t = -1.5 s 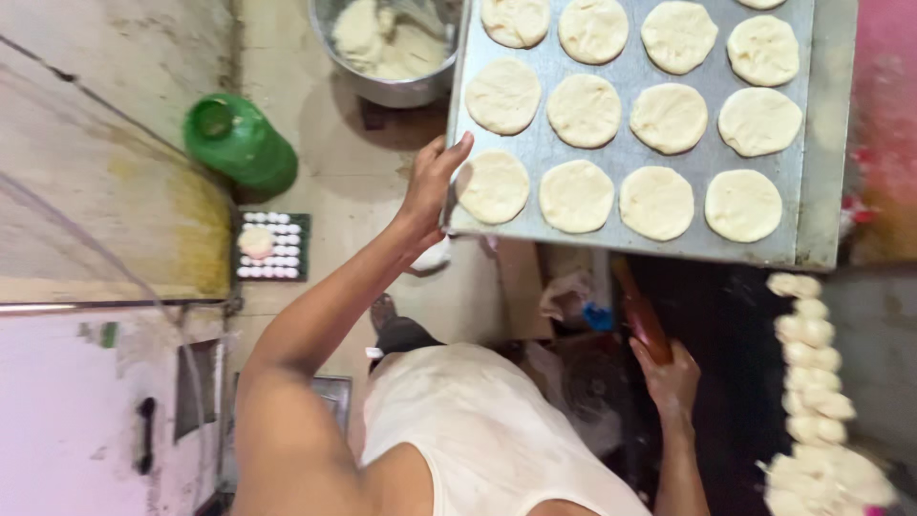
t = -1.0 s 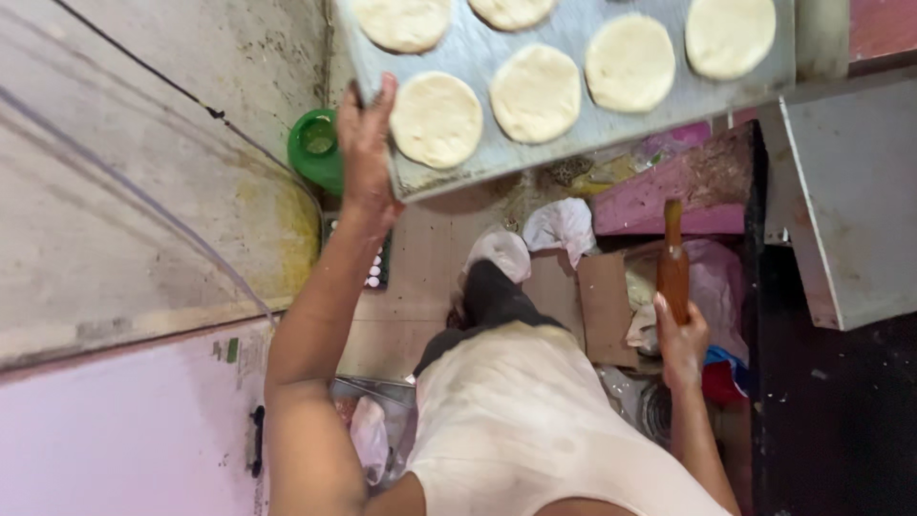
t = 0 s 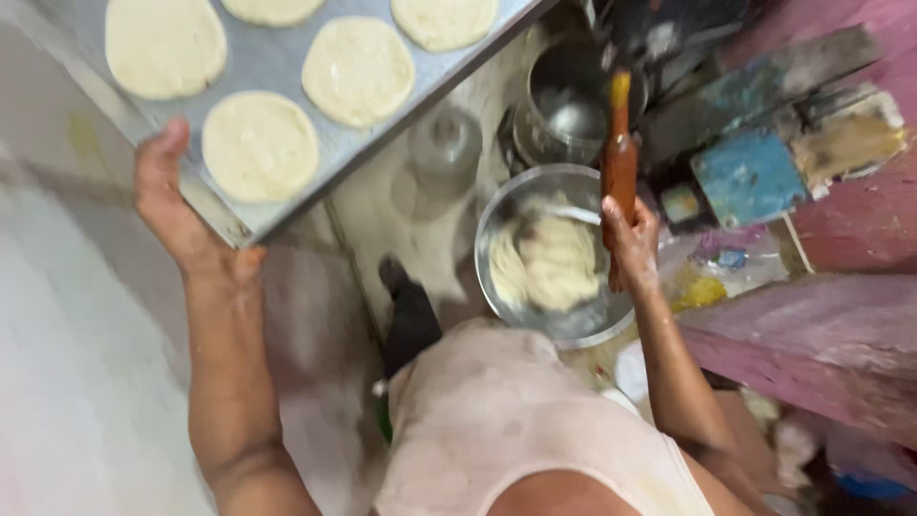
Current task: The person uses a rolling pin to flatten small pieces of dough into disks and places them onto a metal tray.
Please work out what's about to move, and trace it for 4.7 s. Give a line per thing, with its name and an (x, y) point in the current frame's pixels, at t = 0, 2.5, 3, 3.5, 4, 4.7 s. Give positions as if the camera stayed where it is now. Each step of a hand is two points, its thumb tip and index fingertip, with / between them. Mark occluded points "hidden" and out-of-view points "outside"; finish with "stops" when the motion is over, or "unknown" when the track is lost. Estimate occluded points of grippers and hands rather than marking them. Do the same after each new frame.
metal tray full of dough disks: (287, 72) hidden hidden hidden hidden outside
wooden rolling pin: (619, 179) (509, 12) (463, 41) (494, 8) outside outside
left hand: (166, 134)/(193, 110) outside outside outside unknown
right hand: (608, 202)/(609, 215) outside/(485, 30) (441, 21)/(438, 48) outside/(468, 19) outside outside

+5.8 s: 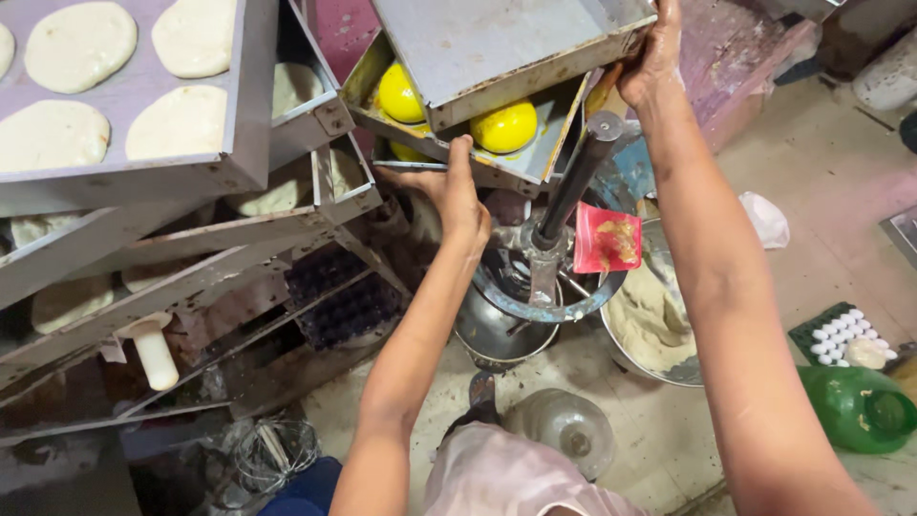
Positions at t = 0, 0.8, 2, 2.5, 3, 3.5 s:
wooden rolling pin: (625, 60) (672, 59) outside outside (763, 421) (890, 285)
left hand: (465, 137)/(382, 153) (496, 102)/(448, 56) unknown
right hand: outside (707, 10)/(666, 28) outside/(907, 409) outside outside outside

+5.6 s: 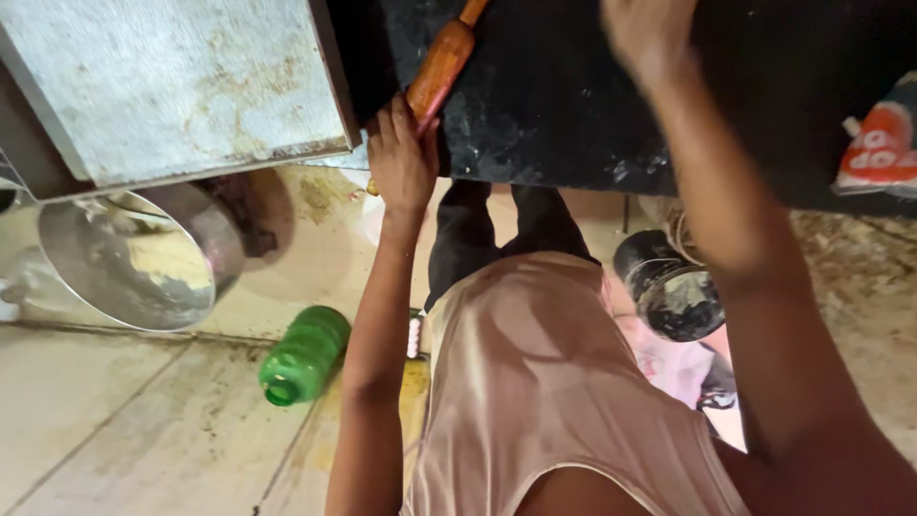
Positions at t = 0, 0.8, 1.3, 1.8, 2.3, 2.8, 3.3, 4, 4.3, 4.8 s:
wooden rolling pin: (436, 79) (432, 73) (434, 78) (438, 61) (498, 97) (452, 118) (421, 92) (434, 97) (438, 93) (424, 79)
small dough piece: hidden (530, 34) outside (529, 77) (522, 67) (522, 67) (389, 134) (303, 102) stops
small dough piece: hidden hidden hidden hidden hidden hidden hidden outside outside (526, 1)
left hand: (435, 123)/(399, 94) (438, 125)/(399, 98) (436, 126)/(396, 99) (448, 100)/(406, 80) (499, 117)/(455, 81) (460, 131)/(418, 105) (427, 123)/(390, 104) (426, 135)/(398, 108) (425, 130)/(392, 101) (420, 118)/(381, 98)
right hand: (568, 49)/(558, 24) (553, 61)/(542, 25) (542, 31)/(524, 7) (498, 145)/(502, 79) (558, 41)/(559, 36) (545, 50)/(553, 9) (380, 112)/(383, 112) outside outside (548, 26)/(522, 4)

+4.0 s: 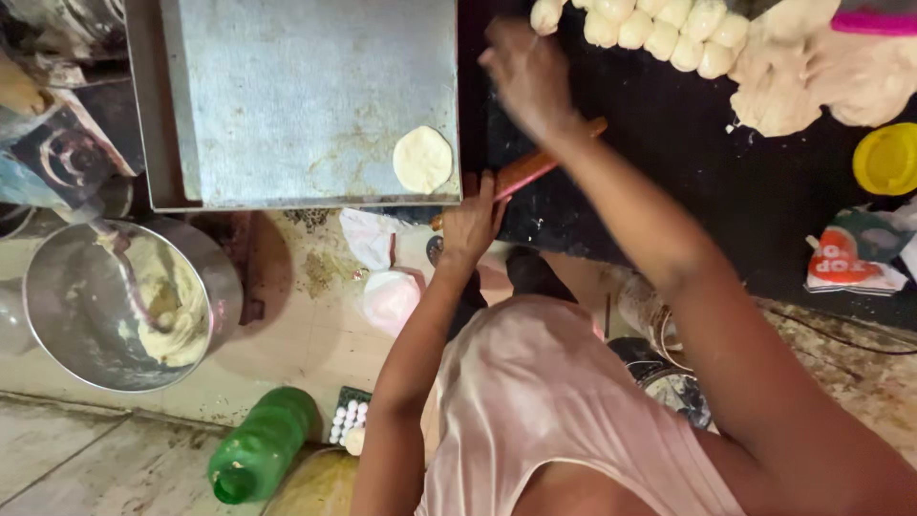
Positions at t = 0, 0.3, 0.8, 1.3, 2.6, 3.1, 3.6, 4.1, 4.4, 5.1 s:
wooden rolling pin: (519, 173) (519, 172) (513, 159) (510, 150) (521, 172) (502, 172) (520, 163) (512, 163) (512, 158) (504, 158)
small dough piece: (546, 14) (558, 45) (610, 116) (580, 131) (584, 154) (375, 156) (351, 159) stops
small dough piece: hidden hidden hidden hidden hidden outside outside outside outside (574, 112)
left hand: (506, 201)/(487, 177) (503, 198)/(480, 173) (504, 187)/(477, 168) (502, 182)/(473, 166) (523, 202)/(494, 178) (507, 193)/(479, 175) (505, 197)/(488, 188) (504, 189)/(475, 169) stops
right hand: (488, 66)/(496, 49) (559, 57)/(570, 42) (615, 137)/(601, 119) (583, 146)/(561, 138) (604, 149)/(619, 130) (401, 152)/(400, 157) (415, 129)/(413, 123) (603, 65)/(603, 49) (625, 156)/(623, 128) (582, 133)/(570, 122)

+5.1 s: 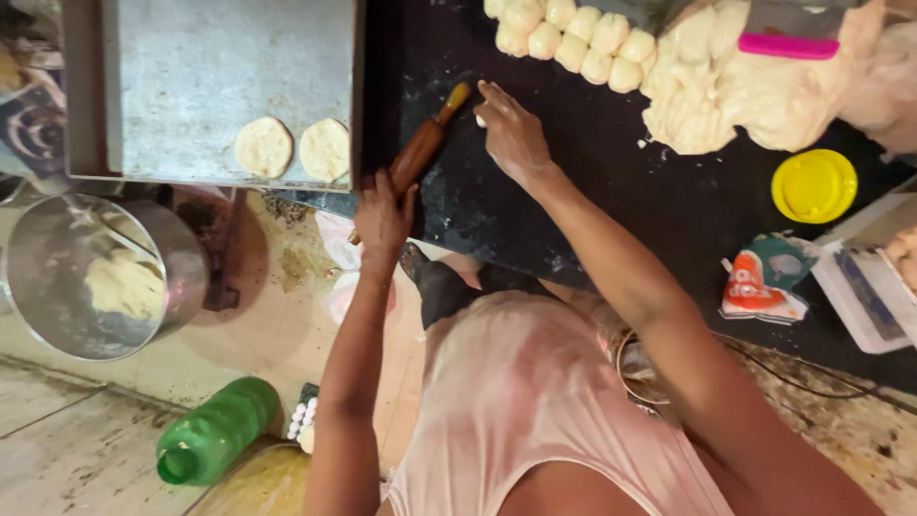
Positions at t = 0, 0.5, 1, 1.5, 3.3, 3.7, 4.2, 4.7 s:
wooden rolling pin: (415, 155) (424, 147) (470, 172) (433, 167) (423, 153) (418, 147) (443, 123) (469, 112)
small dough piece: (486, 115) (493, 163) (203, 136) stops
small dough piece: hidden hidden hidden hidden (527, 83) (498, 99) (493, 145) (146, 137)
left hand: (413, 185)/(384, 169) (430, 179)/(396, 161) (469, 180)/(441, 155) (431, 192)/(404, 168) (417, 184)/(387, 161) (415, 181)/(384, 161) (446, 151)/(412, 136) (460, 108)/(424, 97)
right hand: (490, 134)/(478, 123) (465, 194)/(474, 162) (523, 138)/(523, 131) (500, 144)/(517, 117) (530, 109)/(517, 86) (505, 118)/(490, 105) (466, 146)/(481, 131) (511, 69)/(517, 77)

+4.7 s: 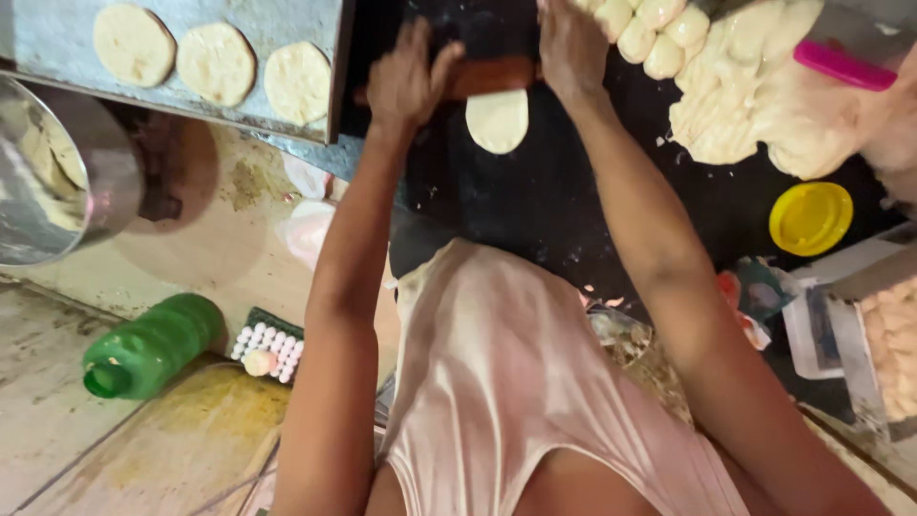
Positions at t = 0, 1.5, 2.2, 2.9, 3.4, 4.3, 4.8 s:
wooden rolling pin: (480, 76) (431, 136) (462, 97) (552, 60) (543, 62) (557, 60) (565, 39)
small dough piece: hidden hidden (686, 54) (574, 150) (582, 142) (578, 156) (556, 151)
left hand: (471, 73)/(430, 47) (404, 159)/(395, 115) (433, 128)/(429, 79) (527, 78)/(537, 27) (524, 74)/(542, 24) (530, 68)/(551, 13) (539, 54)/outside
right hand: (539, 33)/(544, 44) (493, 125)/(478, 135) (656, 68)/(681, 38) (546, 161)/(574, 136) (566, 159)/(593, 137) (564, 180)/(588, 151) (559, 169)/(585, 138)

